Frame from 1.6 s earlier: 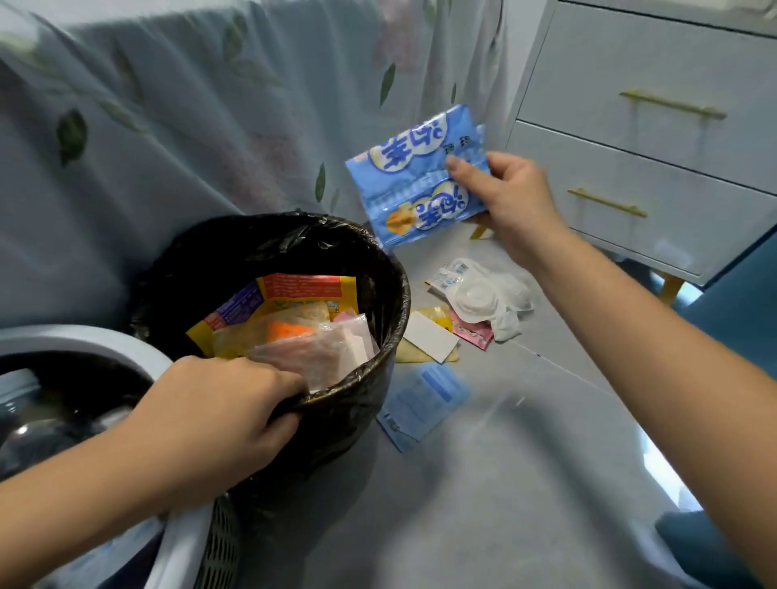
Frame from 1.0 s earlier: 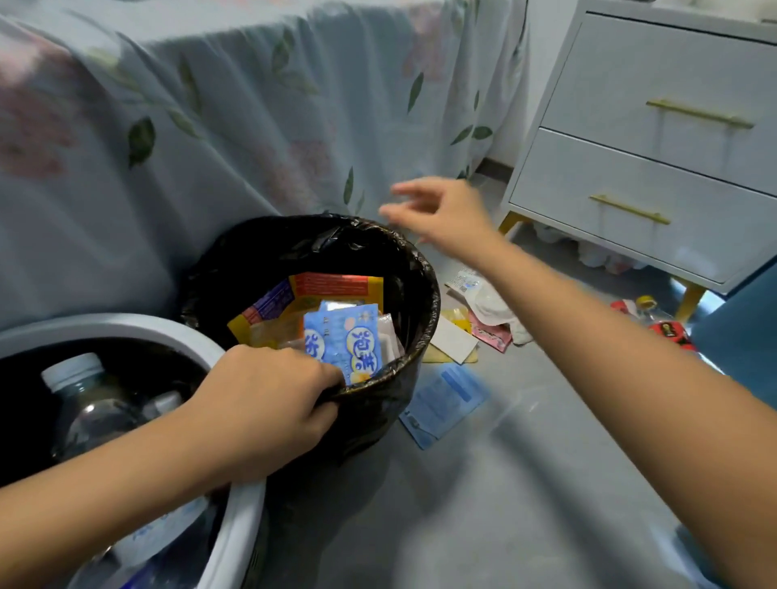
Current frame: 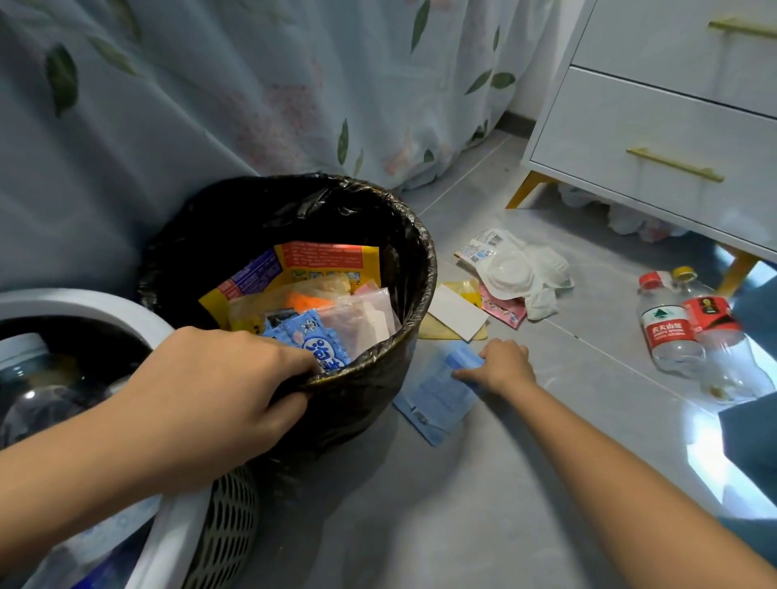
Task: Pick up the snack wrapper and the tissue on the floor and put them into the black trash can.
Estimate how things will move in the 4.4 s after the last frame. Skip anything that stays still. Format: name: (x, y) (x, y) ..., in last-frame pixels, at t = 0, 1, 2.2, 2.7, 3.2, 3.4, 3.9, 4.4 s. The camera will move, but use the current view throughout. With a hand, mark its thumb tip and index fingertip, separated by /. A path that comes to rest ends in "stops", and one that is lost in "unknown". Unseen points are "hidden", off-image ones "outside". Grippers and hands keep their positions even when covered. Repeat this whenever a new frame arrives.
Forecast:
light blue flat pouch: (439, 391) (307, 277) (328, 278) stops
yellow pouch with white card: (454, 311) (454, 311) (463, 306) (462, 304) (528, 194) (477, 136) (297, 246) (331, 321)
left hand: (304, 387)/(310, 373) (317, 374)/(309, 357) unknown
right hand: (450, 371)/(486, 362) (313, 255)/(345, 249) (442, 312)/(480, 298) (455, 299)/(465, 305) (568, 198)/(573, 201) (529, 135)/(541, 121) (332, 223)/(339, 216) (336, 316)/(352, 291)

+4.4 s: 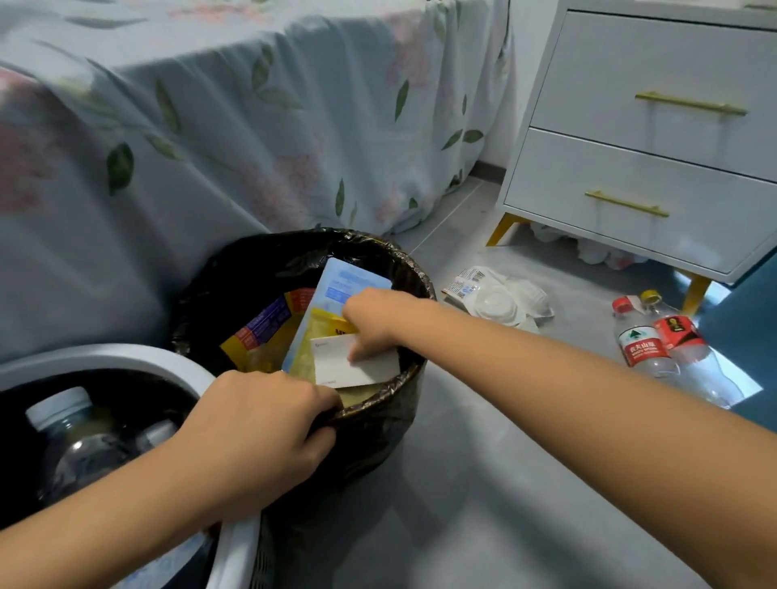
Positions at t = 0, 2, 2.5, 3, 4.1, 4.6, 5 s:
crumpled white tissue: (527, 325) hidden (364, 218) hidden hidden hidden hidden
small pink wrapper: (485, 331) (485, 331) (485, 331) (485, 331) (479, 337) (496, 251) (352, 321)

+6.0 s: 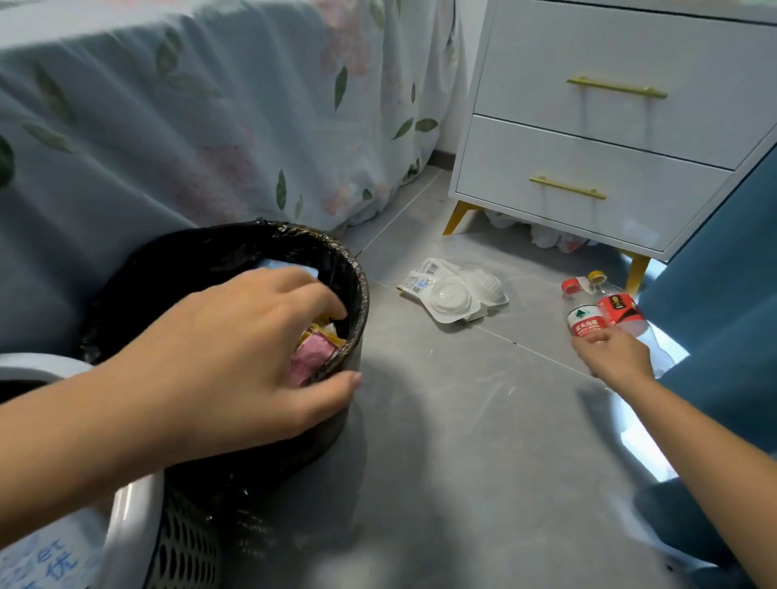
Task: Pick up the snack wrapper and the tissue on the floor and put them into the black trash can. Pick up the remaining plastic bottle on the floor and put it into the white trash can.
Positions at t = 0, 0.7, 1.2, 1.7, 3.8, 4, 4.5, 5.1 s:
small red-capped water bottle: (585, 316) (591, 319) (550, 310) (493, 316) hidden hidden hidden outside
large yellow-capped cola bottle: (623, 316) (623, 316) (623, 316) (623, 316) hidden hidden hidden outside
left hand: (368, 385)/(348, 325) (548, 317)/(507, 306) (547, 305)/(504, 317) (520, 306)/(473, 305) unknown
right hand: (574, 340)/(576, 347) (583, 332)/(615, 318) (554, 332)/(550, 337) (587, 312)/(606, 300) unknown

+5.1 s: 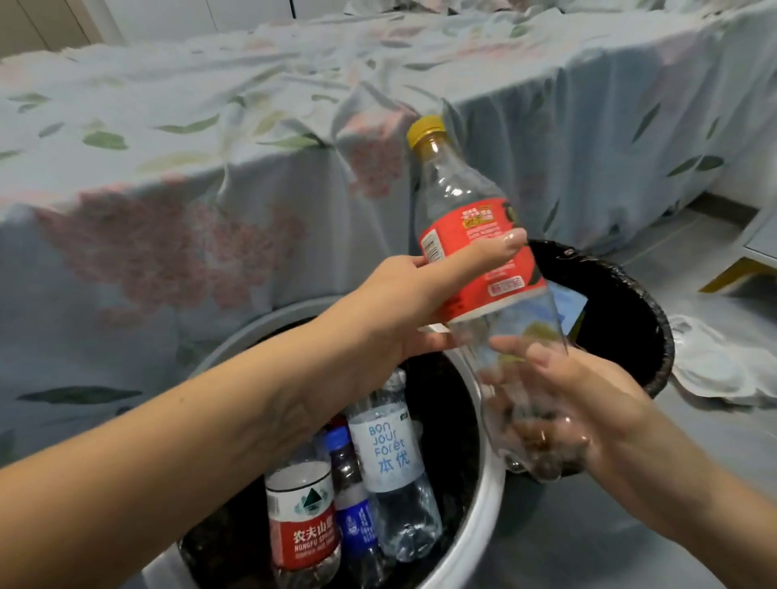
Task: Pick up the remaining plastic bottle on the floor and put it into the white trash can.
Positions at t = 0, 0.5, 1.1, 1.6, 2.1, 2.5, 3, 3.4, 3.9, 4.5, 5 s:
large yellow-capped cola bottle: (498, 298) (404, 316) (345, 440) (357, 457) stops
white plastic clamshell container: (722, 368) (722, 368) (722, 368) (722, 368) (722, 368) (722, 368) (732, 391) outside outside (710, 330) (530, 322)
left hand: (524, 260)/(518, 283) (411, 290)/(401, 290) (364, 439)/(307, 364) (565, 344)/(507, 279) (630, 405)/(626, 372) (639, 407)/(636, 387) (644, 408)/(641, 384) (686, 429)/(660, 339) outside/(732, 314) (765, 321)/(724, 306) (552, 318)/(530, 304)
right hand: (569, 407)/(478, 361) (626, 367)/(542, 335) (676, 345)/(675, 355) (693, 355)/(691, 362) (762, 418)/(763, 419) (687, 400)/(727, 347) (669, 403)/(700, 363) outside outside (676, 409)/(725, 269) (700, 410)/(713, 385)

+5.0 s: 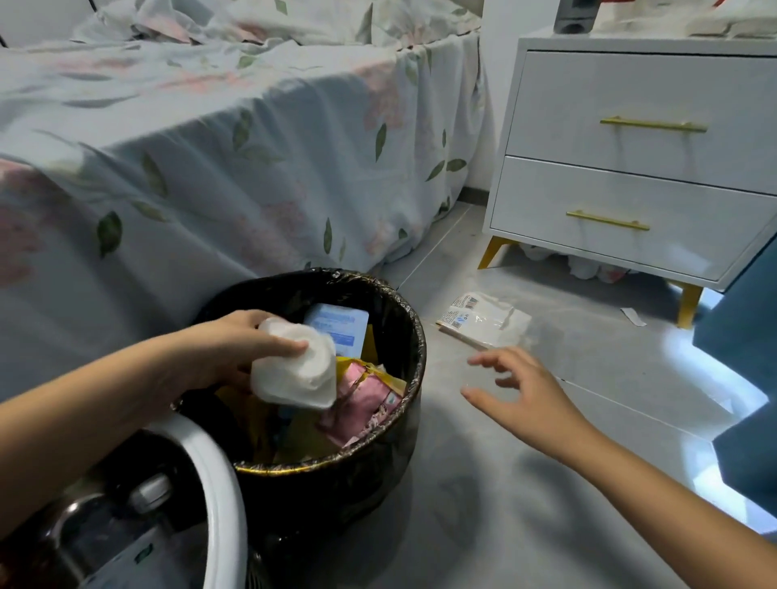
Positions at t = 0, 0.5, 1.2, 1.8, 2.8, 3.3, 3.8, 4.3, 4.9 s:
white plastic clamshell container: (295, 364) (273, 416) (299, 432) stops
white snack bag with brown band: (484, 322) (484, 322) (474, 320) (483, 322) (429, 292) (263, 307) (143, 356) (228, 351) (377, 366)
clear plastic bag: hidden hidden hidden hidden (546, 437) (482, 329) (308, 323) (261, 454) (261, 454)
left hand: (314, 353)/(303, 340) (327, 412)/(307, 380) (398, 328)/(380, 327) (385, 342)/(385, 339) (414, 294)/(419, 284) (242, 307)/(258, 295) (121, 359)/(154, 342) (203, 351)/(230, 337) (317, 363)/(330, 324)
right hand: (460, 392)/(464, 365) (472, 432)/(467, 419) (490, 342)/(499, 318) (501, 348)/(512, 348) (520, 327)/(481, 335) (464, 287)/(454, 257) (293, 294)/(292, 288) (334, 326)/(289, 319) (396, 367)/(374, 352)

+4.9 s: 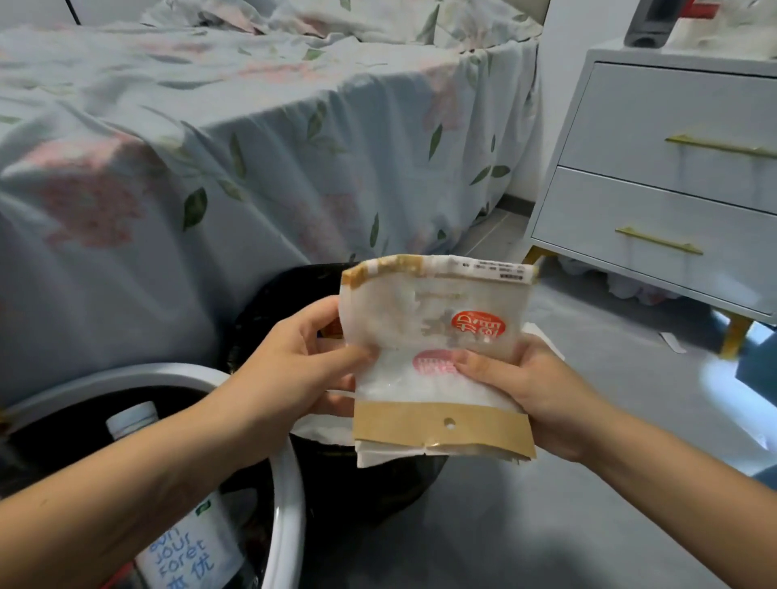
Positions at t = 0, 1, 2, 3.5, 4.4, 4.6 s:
white snack bag with brown band: (439, 358) (405, 360) (385, 419) hidden hidden hidden
white notched card with hole: (541, 339) (541, 339) (541, 339) (541, 339) (529, 350) (542, 354)
left hand: (382, 349)/(397, 313) (394, 351)/(388, 321) (378, 452)/(361, 429) (488, 395)/(465, 391) (483, 400)/(462, 400) (490, 394)/(460, 407)
right hand: (457, 362)/(433, 345) (437, 349)/(433, 337) (405, 416)/(399, 409) (539, 355)/(570, 348) (524, 370)/(529, 362) (540, 363)/(536, 362)

